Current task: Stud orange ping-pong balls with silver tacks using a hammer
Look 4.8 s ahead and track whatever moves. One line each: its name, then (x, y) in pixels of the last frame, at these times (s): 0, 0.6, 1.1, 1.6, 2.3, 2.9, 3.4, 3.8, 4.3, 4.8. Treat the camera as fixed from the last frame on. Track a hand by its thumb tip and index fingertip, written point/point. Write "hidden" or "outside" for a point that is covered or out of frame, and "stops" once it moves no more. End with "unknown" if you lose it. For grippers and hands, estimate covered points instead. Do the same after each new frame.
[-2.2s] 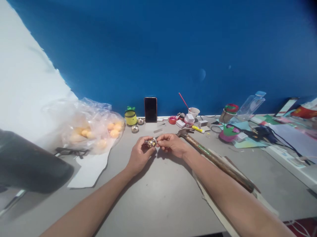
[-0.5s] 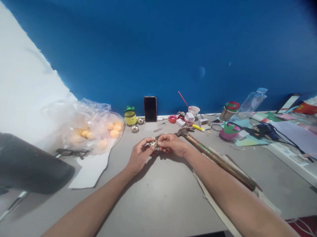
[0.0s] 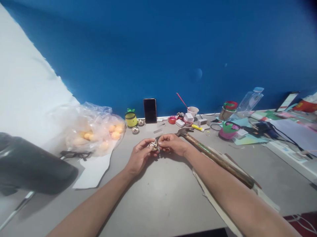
right hand: (157, 143)/(160, 145) (156, 145)/(157, 141) (155, 145)/(153, 139) (154, 145)/(153, 138) (157, 145)/(153, 138) (154, 144)/(154, 138) (155, 146)/(154, 138) (154, 148)/(153, 138) (155, 148)/(153, 143) (161, 140)/(158, 136)

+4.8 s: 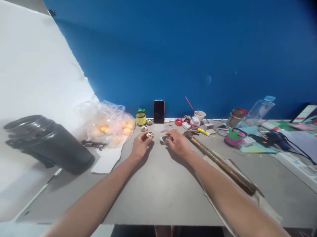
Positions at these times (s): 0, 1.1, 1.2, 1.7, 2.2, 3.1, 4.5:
right hand: (167, 139)/(165, 135) (196, 98)/(193, 106) (200, 94)/(196, 103) (170, 144)/(172, 152) (168, 149)/(173, 157) (174, 144)/(178, 152) (173, 141)/(174, 149)

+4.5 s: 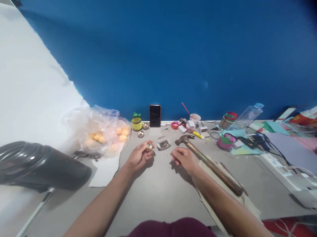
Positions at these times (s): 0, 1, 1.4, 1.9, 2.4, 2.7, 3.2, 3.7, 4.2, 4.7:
tack-studded ball: (149, 147) (155, 152) (158, 150) (155, 149) (155, 150) (155, 149) stops
left hand: (150, 143)/(152, 142) (154, 145)/(157, 154) (154, 146)/(154, 147) (158, 150)/(156, 147) (159, 151)/(155, 147) (157, 150)/(156, 147) (157, 152)/(153, 145) stops
right hand: (172, 151)/(173, 158) (153, 159)/(154, 146) (153, 156)/(155, 148) (153, 157)/(153, 147) (154, 155)/(153, 147) (155, 155)/(154, 147) (157, 154)/(155, 145) (157, 150)/(156, 145) (159, 153)/(156, 146) (157, 151)/(156, 145)

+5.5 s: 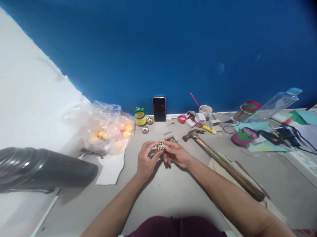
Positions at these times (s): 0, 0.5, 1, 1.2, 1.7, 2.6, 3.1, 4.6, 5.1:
tack-studded ball: (160, 147) (162, 147) (162, 147) (163, 147) (162, 148) (162, 148) (159, 146) (152, 123) (152, 125)
left hand: (160, 150)/(160, 143) (160, 151)/(162, 143) (160, 151)/(162, 144) (161, 151)/(162, 143) (160, 152)/(162, 143) (157, 146)/(159, 142) (158, 147)/(158, 142) (152, 126)/(152, 120) (149, 126)/(148, 123)
right hand: (164, 147)/(157, 144) (163, 147)/(157, 145) (164, 148)/(158, 145) (164, 149)/(157, 147) (163, 149)/(157, 150) (159, 154)/(160, 144) (161, 151)/(163, 145) (158, 162)/(158, 163) (158, 162)/(158, 163)

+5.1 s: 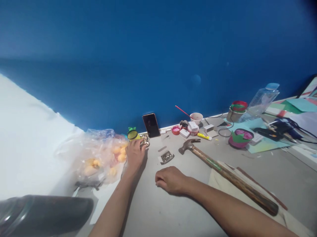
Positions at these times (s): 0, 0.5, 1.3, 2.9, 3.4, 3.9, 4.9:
orange ping-pong ball: hidden hidden hidden hidden hidden (116, 166) (154, 170)
clear plastic bag of orange balls: (98, 158) (98, 158) (100, 159) (103, 150) (102, 153) (100, 156) (100, 156)
left hand: (144, 144)/(143, 141) (140, 149)/(139, 146) (126, 129)/(130, 130) (104, 147)/(104, 148) unknown
right hand: (157, 184)/(157, 185) (157, 184)/(158, 185) (159, 184)/(158, 186) (160, 183)/(158, 186) (157, 184)/(156, 184) (158, 181)/(157, 183) (154, 175)/(154, 173)

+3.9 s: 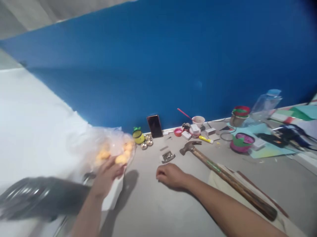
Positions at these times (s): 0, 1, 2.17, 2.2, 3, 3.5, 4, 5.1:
orange ping-pong ball: (121, 160) (155, 167) (156, 169) (156, 170) (155, 175) (155, 174) (155, 171) (157, 170)
orange ping-pong ball: hidden hidden hidden hidden hidden (111, 167) (103, 164) hidden
clear plastic bag of orange balls: (108, 150) (108, 150) (108, 150) (108, 150) (107, 154) (106, 157) stops
left hand: (122, 161)/(121, 160) (155, 170)/(157, 164) (159, 172)/(158, 164) (159, 172)/(158, 165) unknown
right hand: (158, 178)/(157, 180) (154, 171)/(155, 169) (158, 172)/(156, 168) (158, 172)/(156, 168) (157, 180)/(157, 176) (158, 179)/(157, 176) (158, 177)/(155, 169) (160, 165)/(159, 159)

